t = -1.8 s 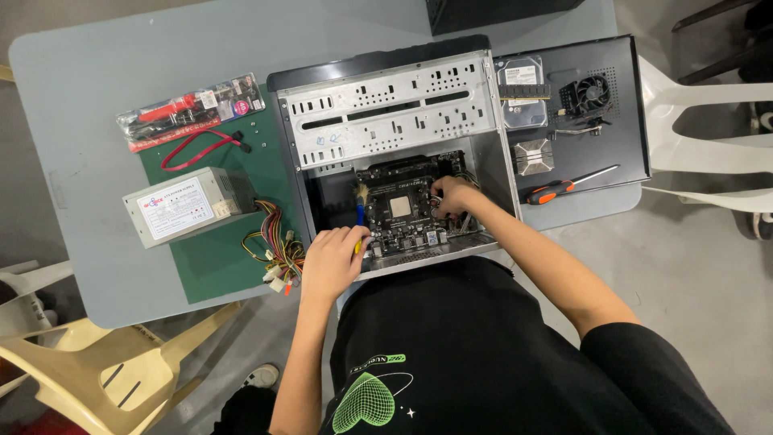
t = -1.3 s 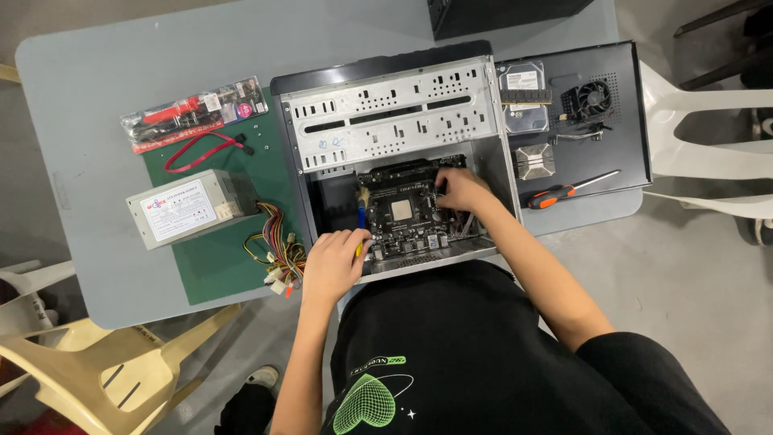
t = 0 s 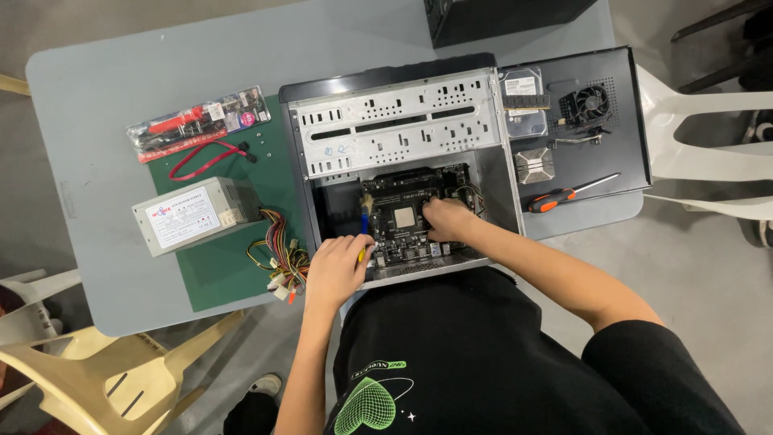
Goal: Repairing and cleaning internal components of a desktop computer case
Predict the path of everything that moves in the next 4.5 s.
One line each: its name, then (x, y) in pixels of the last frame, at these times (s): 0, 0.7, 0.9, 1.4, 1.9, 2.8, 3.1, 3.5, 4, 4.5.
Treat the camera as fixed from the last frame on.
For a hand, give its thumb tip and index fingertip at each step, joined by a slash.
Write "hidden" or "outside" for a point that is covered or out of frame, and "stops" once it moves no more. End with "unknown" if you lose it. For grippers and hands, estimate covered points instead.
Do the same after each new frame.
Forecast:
blue and yellow paintbrush: (365, 225) (366, 227) (369, 226) (368, 225) (366, 224) (420, 219) (379, 219) (330, 220) (327, 220) (344, 226)
left hand: (370, 250)/(369, 247) (372, 251)/(371, 248) (372, 250)/(371, 248) (368, 251)/(367, 248) (365, 251)/(364, 247) (412, 258)/(418, 254) (382, 253)/(386, 248) (337, 246)/(341, 241) (336, 245)/(339, 241) (350, 260)/(355, 251)
right hand: (433, 235)/(433, 216) (441, 219)/(442, 217) (471, 200)/(468, 200) (546, 135)/(547, 132) (524, 123)/(528, 119) (458, 195)/(451, 209) (449, 202)/(444, 188) (445, 201)/(440, 191) (363, 207)/(374, 190) (369, 216)/(377, 217)

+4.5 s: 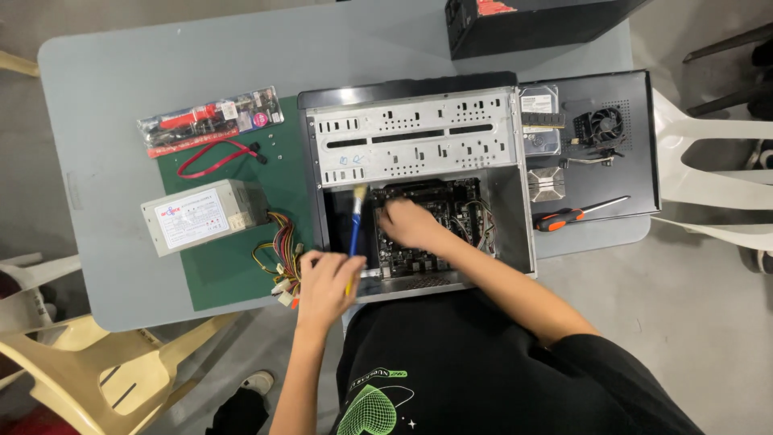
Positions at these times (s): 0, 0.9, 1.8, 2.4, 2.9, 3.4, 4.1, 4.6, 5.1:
blue and yellow paintbrush: (355, 233) (560, 205) (547, 102) (544, 116) stops
orange and black screwdriver: (577, 214) (577, 214) (577, 214) (577, 214) (578, 212) (672, 184) (394, 189) stops
left hand: (358, 267)/(363, 258) (335, 219)/(327, 196) (321, 224)/(296, 207) (324, 223)/(298, 205) (329, 224)/(301, 203) (328, 243)/(307, 204) (361, 211)/(378, 187) (374, 194)/(381, 191) (370, 201)/(379, 196)
right hand: (378, 222)/(386, 223) (511, 226)/(534, 227) (541, 112)/(545, 99) (560, 187)/(559, 171) (561, 233)/(553, 214) (706, 176)/(754, 156) (392, 190)/(391, 168) (385, 192)/(385, 169) (386, 194)/(385, 172)

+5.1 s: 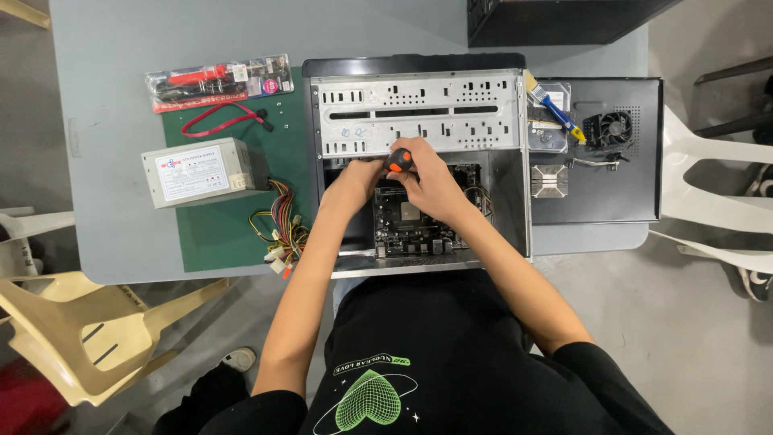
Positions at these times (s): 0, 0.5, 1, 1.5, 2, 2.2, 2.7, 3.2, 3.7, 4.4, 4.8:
orange and black screwdriver: (396, 163) (396, 165) (396, 163) (373, 172) (373, 167) (375, 168) (373, 169) (378, 169) (382, 165) (381, 168) (388, 164)
left hand: (374, 178)/(383, 174) (373, 178)/(382, 173) (375, 177)/(380, 173) (379, 182)/(376, 163) (386, 180)/(380, 156) (376, 179)/(376, 157) (376, 183)/(365, 154) (376, 180)/(374, 150) (373, 188)/(365, 172) (373, 189)/(360, 136) (355, 178)/(345, 152)
right hand: (391, 170)/(392, 146) (393, 171)/(393, 150) (384, 172)/(395, 149) (388, 176)/(360, 165) (374, 169)/(368, 160) (370, 180)/(365, 154) (369, 184)/(362, 157) (370, 186)/(368, 158) (382, 179)/(381, 149) (375, 184)/(369, 155) (383, 173)/(378, 147)

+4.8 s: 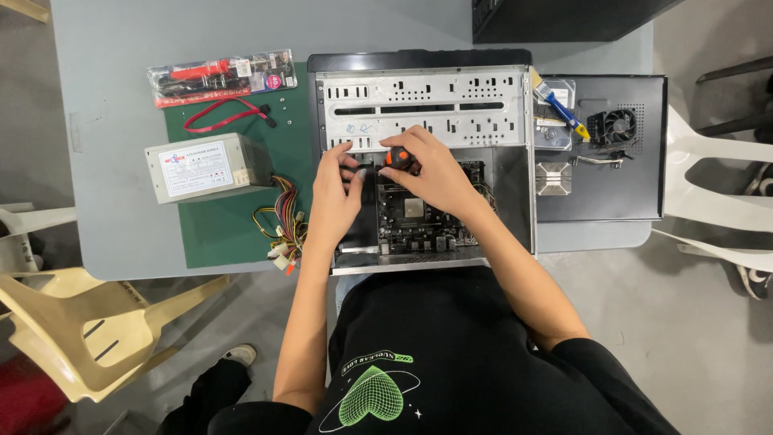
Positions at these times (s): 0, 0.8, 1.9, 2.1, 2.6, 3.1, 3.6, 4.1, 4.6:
orange and black screwdriver: (394, 160) (398, 162) (459, 182) (452, 188) (475, 180) (437, 167) (434, 168) (432, 168) (432, 161)
left hand: (359, 174)/(349, 147) (358, 175)/(365, 159) (404, 196)/(410, 180) (388, 196)/(399, 192) (248, 209)/(251, 207) (245, 220)/(245, 210) (240, 220)/(229, 211) (232, 221)/(223, 213) (227, 221)/(217, 214)
right hand: (387, 169)/(383, 143) (396, 172)/(395, 145) (467, 191)/(485, 158) (470, 193)/(492, 161) (511, 181)/(547, 161) (467, 163)/(495, 143) (463, 164)/(487, 142) (459, 164)/(483, 143) (456, 158)/(481, 142)

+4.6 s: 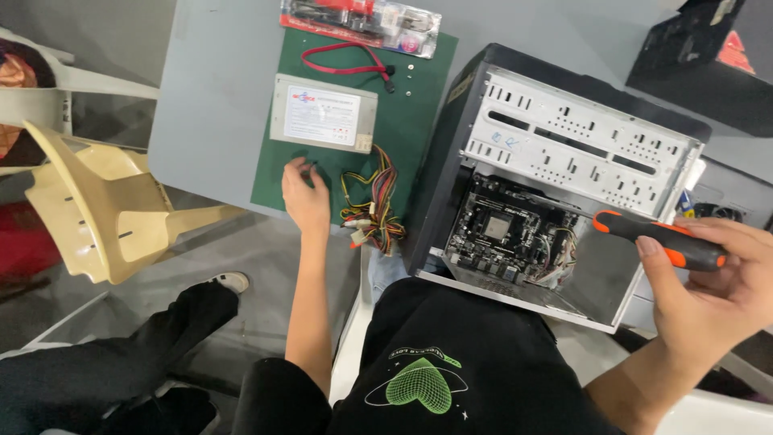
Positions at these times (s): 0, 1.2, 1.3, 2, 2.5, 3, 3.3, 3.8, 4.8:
orange and black screwdriver: (614, 224) (718, 276) (721, 271) (719, 256) (672, 265) (641, 319) (635, 320) (623, 312) (629, 314)
left hand: (311, 172)/(305, 162) (426, 204)/(432, 151) (426, 206)/(432, 152) (427, 198)/(433, 149) (429, 195)/(436, 150) (549, 255)/(563, 247) (552, 282)/(566, 287) (550, 284)/(571, 296) (543, 282)/(561, 291)
right hand: (646, 233)/(697, 234) (733, 268)/outside (736, 265)/outside (733, 250)/outside (673, 261)/(707, 241) (658, 321)/(674, 318) (644, 324)/(658, 322) (628, 315)/(641, 312) (626, 331)/(650, 322)

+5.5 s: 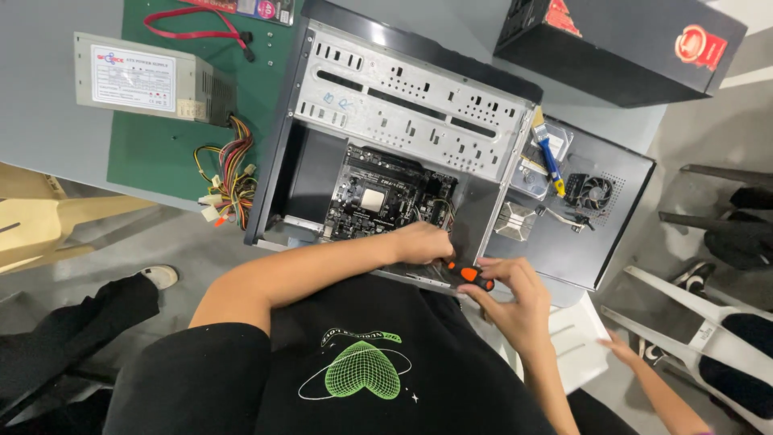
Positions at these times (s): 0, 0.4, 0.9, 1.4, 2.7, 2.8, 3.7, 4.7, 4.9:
orange and black screwdriver: (460, 271) (462, 270) (458, 270) (460, 271) (471, 264) (472, 264) (491, 271) (519, 267) (545, 267)
left hand: (436, 256)/(444, 259) (432, 255)/(441, 252) (438, 260)/(449, 257) (446, 256)/(449, 254) (440, 261)/(444, 250) (438, 259)/(450, 253) (428, 224)/(429, 224) (405, 202)/(422, 200) (428, 231)/(432, 236)
right hand: (460, 287)/(483, 279) (464, 289)/(454, 269) (453, 289)/(467, 270) (449, 276)/(449, 260) (458, 262)/(467, 240) (458, 262)/(467, 240) (497, 261)/(513, 253) (605, 290)/(617, 293) (636, 299)/(646, 299)

